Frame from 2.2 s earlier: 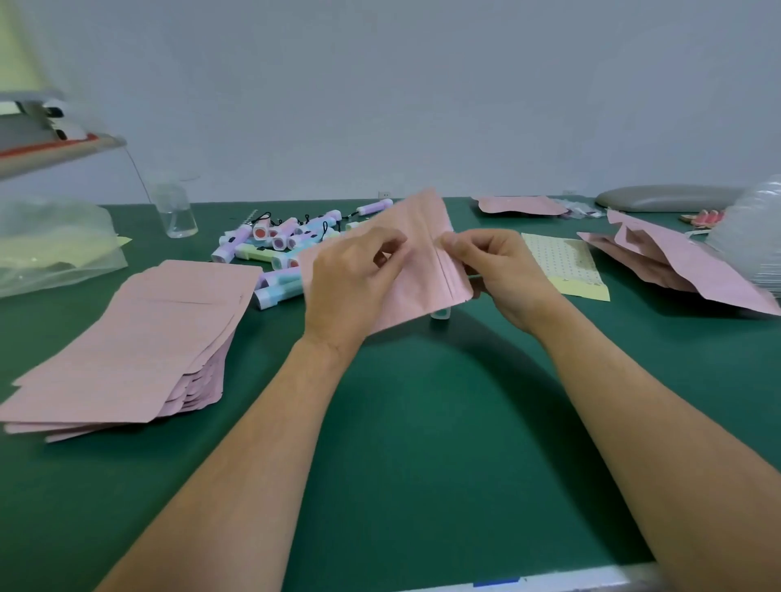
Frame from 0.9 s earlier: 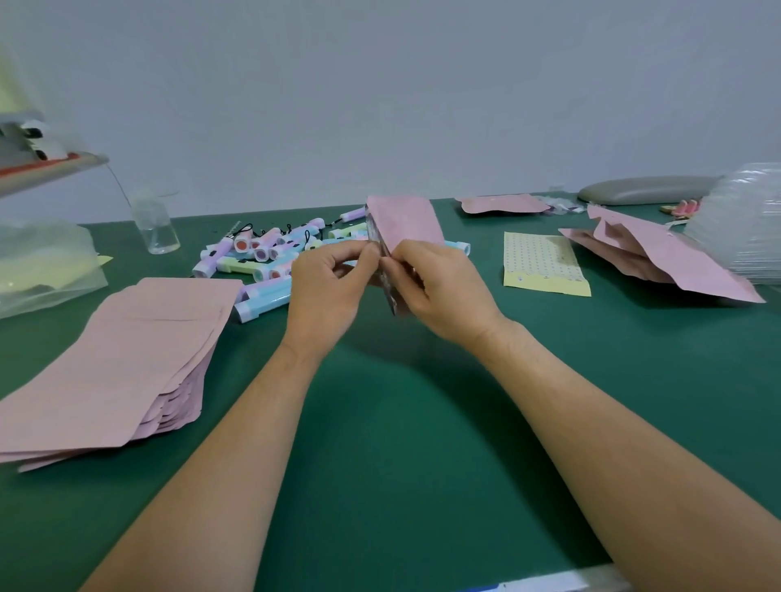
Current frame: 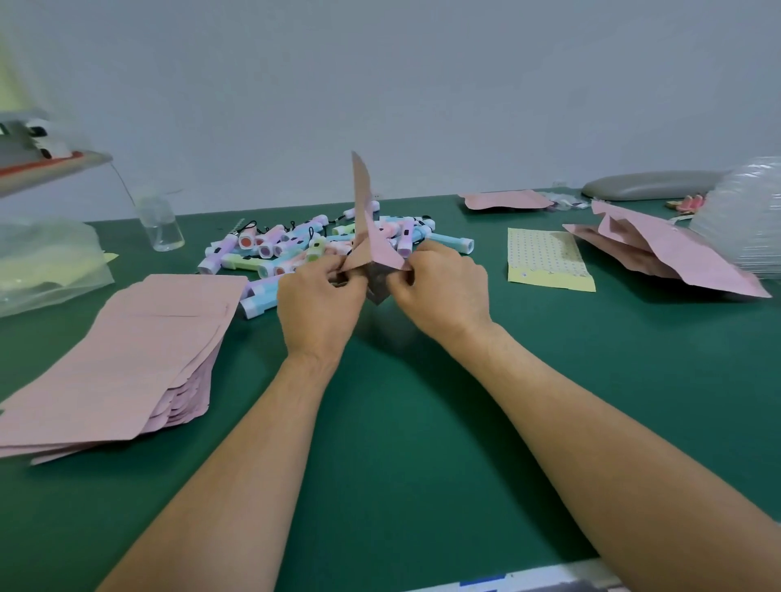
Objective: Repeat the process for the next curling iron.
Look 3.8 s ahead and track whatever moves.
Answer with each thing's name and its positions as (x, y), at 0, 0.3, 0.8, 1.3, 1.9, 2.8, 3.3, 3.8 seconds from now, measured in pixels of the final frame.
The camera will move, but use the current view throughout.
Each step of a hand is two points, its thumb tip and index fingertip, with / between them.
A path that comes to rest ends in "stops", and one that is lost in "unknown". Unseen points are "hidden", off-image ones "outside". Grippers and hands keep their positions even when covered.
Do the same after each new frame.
pink zip pouch: (369, 238) (387, 231) (407, 244) (392, 243) (393, 246) (359, 242) (377, 236) (419, 213)
left hand: (355, 258)/(364, 274) (371, 259)/(369, 270) (388, 254)/(402, 281) (367, 279)/(387, 260) (359, 278)/(372, 232) (343, 270)/(375, 221) unknown
right hand: (399, 265)/(416, 289) (400, 267)/(425, 297) (395, 273)/(413, 300) (390, 282)/(414, 307) (426, 276)/(431, 287) (408, 296)/(389, 294) (391, 261)/(361, 253) (415, 238)/(403, 217)

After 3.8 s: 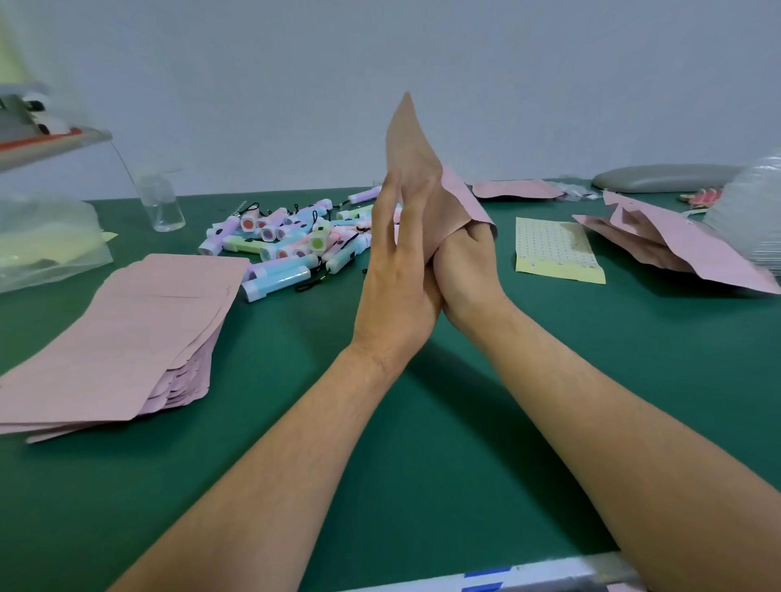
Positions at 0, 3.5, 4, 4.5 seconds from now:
pink zip pouch: (430, 195) hidden hidden (344, 254)

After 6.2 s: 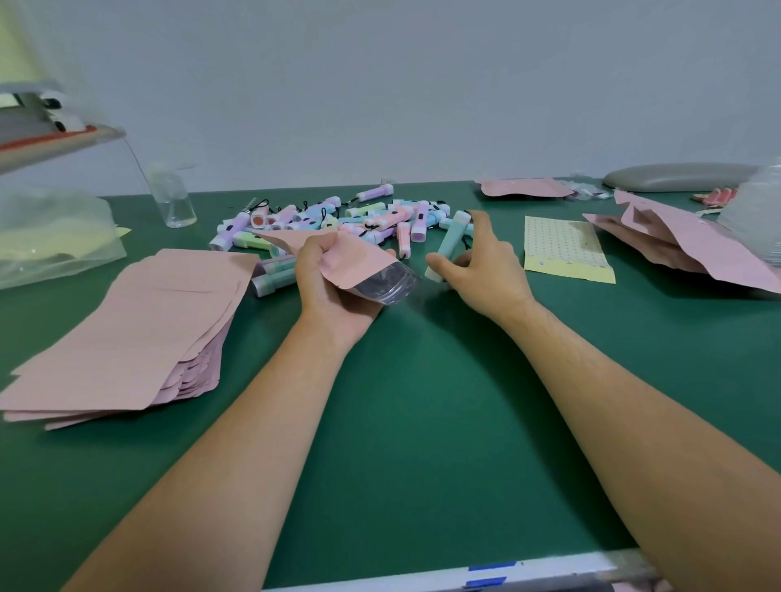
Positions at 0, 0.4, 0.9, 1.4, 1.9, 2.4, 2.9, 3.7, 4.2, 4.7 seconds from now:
pink zip pouch: (350, 260) (344, 259) (337, 254) (317, 247) (315, 245) (324, 246) (338, 246) (328, 245) (330, 246) (345, 242)
teal mini curling iron: (449, 244) (455, 234) (461, 228) (408, 197) (362, 260) (350, 275) (359, 274) (351, 267) hidden hidden
left hand: (349, 235)/(359, 241) (346, 234)/(356, 240) (338, 231)/(348, 234) (308, 226)/(330, 219) (306, 223)/(343, 220) (313, 226)/(348, 233) (331, 225)/(373, 227) (321, 223)/(354, 224) (324, 221)/(353, 223) (339, 222)/(373, 226)
right hand: (432, 255)/(461, 222) (441, 243)/(457, 246) (450, 235)/(458, 232) (389, 209)/(415, 204) (368, 267)/(375, 252) (351, 292)/(341, 254) (373, 267)/(366, 276) (382, 273)/(349, 251) (381, 285)/(353, 257) (379, 300)/(360, 263)

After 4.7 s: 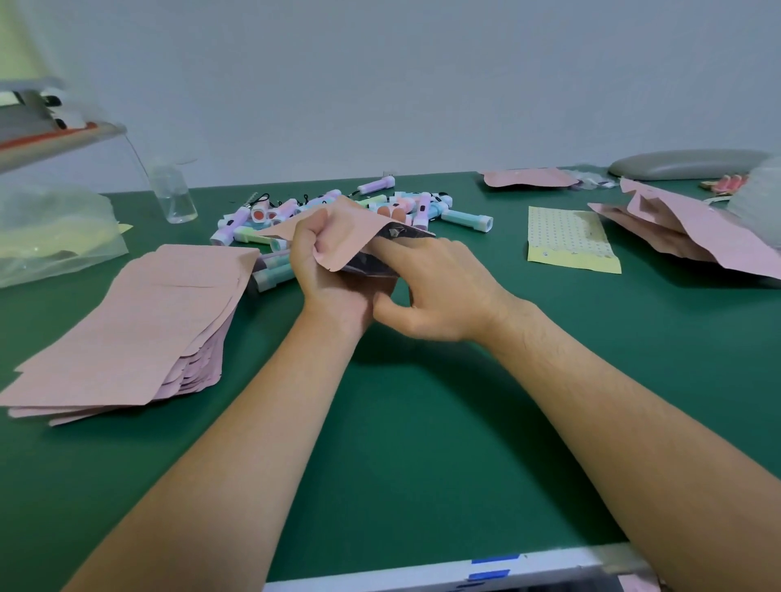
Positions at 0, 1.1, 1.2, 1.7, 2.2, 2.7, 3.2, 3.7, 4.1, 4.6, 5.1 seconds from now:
pink zip pouch: (345, 234) (396, 177) (410, 190) (412, 285) (400, 307) (404, 309) (408, 332) (409, 337) (415, 334) (412, 320) (418, 318)
left hand: (339, 214)/(373, 218) (397, 237)/(384, 221) (389, 230)/(377, 215) (366, 225)/(370, 240) (363, 238)/(369, 250) (365, 235)/(372, 248) (400, 251)/(359, 224) (408, 263)/(391, 228) (408, 254)/(385, 227) (395, 253)/(385, 241) (395, 257)/(389, 255)
right hand: (380, 292)/(360, 256) (505, 149)/(492, 158) (515, 151)/(507, 150) (479, 211)/(488, 192) (447, 235)/(442, 255) (448, 241)/(457, 260) (424, 260)/(437, 279) (414, 259)/(420, 268) (417, 256)/(426, 234) (444, 229)/(445, 245) (568, 246)/(556, 249)

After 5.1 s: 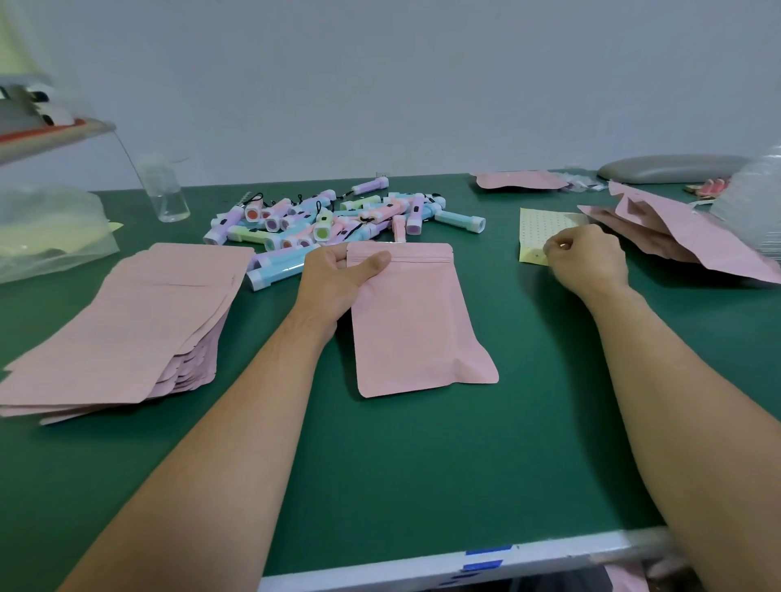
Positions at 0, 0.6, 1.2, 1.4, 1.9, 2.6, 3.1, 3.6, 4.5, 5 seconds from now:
pink zip pouch: (412, 317) (415, 320) (416, 319) (416, 321) (415, 319) (376, 271) (374, 214) (374, 206) (676, 196) (688, 201)
tiny round sticker: hidden hidden (455, 252) (402, 287) (407, 307) (371, 258) (374, 213) (368, 204) hidden hidden
left hand: (390, 257)/(383, 255) (394, 261)/(389, 257) (385, 253)/(387, 249) (384, 256)/(385, 250) (387, 254)/(386, 246) (324, 235)/(322, 237) (405, 255)/(379, 238) (406, 239)/(378, 239) (399, 242)/(380, 235) (391, 245)/(384, 237)
right hand: (559, 247)/(546, 250) (542, 253)/(535, 255) (456, 249)/(459, 263) (404, 286)/(410, 299) (409, 309)/(406, 302) (432, 246)/(435, 274) (422, 270)/(419, 262) (435, 263)/(431, 264) (708, 194)/(692, 208) (652, 214)/(647, 202)

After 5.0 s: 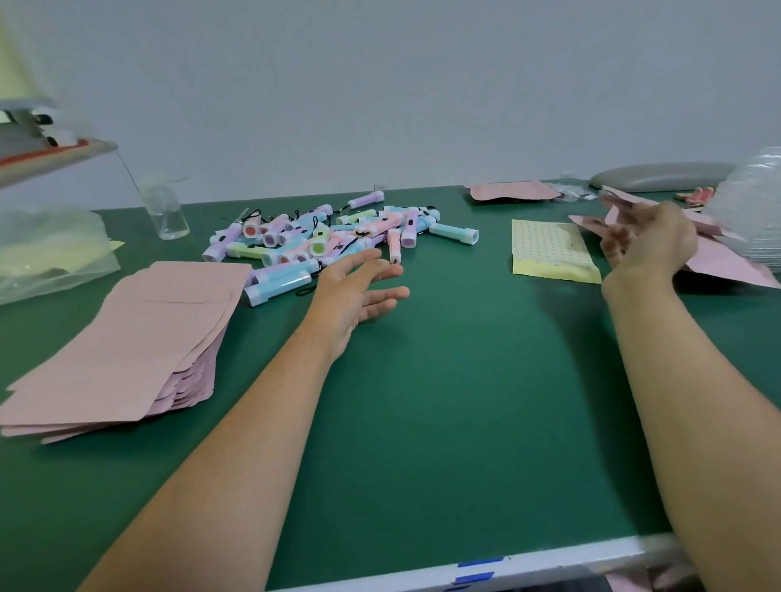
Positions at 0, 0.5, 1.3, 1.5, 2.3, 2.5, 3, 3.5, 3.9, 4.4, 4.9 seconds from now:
pink zip pouch: (127, 342) (127, 342) (168, 334) (171, 333) (353, 221) (330, 252) (392, 219) (387, 222) (400, 237) (387, 220) (423, 207)
pink mini curling iron: (394, 244) (394, 244) (394, 244) (394, 244) (418, 267) (395, 283) (395, 283) (395, 283) hidden hidden hidden
left hand: (385, 260)/(378, 252) (300, 249)/(278, 221) (279, 310)/(278, 233) (270, 324)/(254, 263) (348, 221)/(349, 198) (378, 266)/(390, 246) (409, 278)/(397, 242) (405, 259)/(409, 253) (396, 276)/(406, 272) (378, 263)/(389, 287) (371, 258)/(388, 267)
right hand: (638, 224)/(634, 212) (373, 288)/(373, 247) (406, 271)/(423, 274) (415, 265)/(427, 272) (436, 233)/(435, 257) (439, 219)/(415, 254) (425, 224)/(425, 248) (392, 225)/(400, 250) (392, 239)/(416, 268) (390, 248)/(404, 256) (388, 249)/(404, 260)

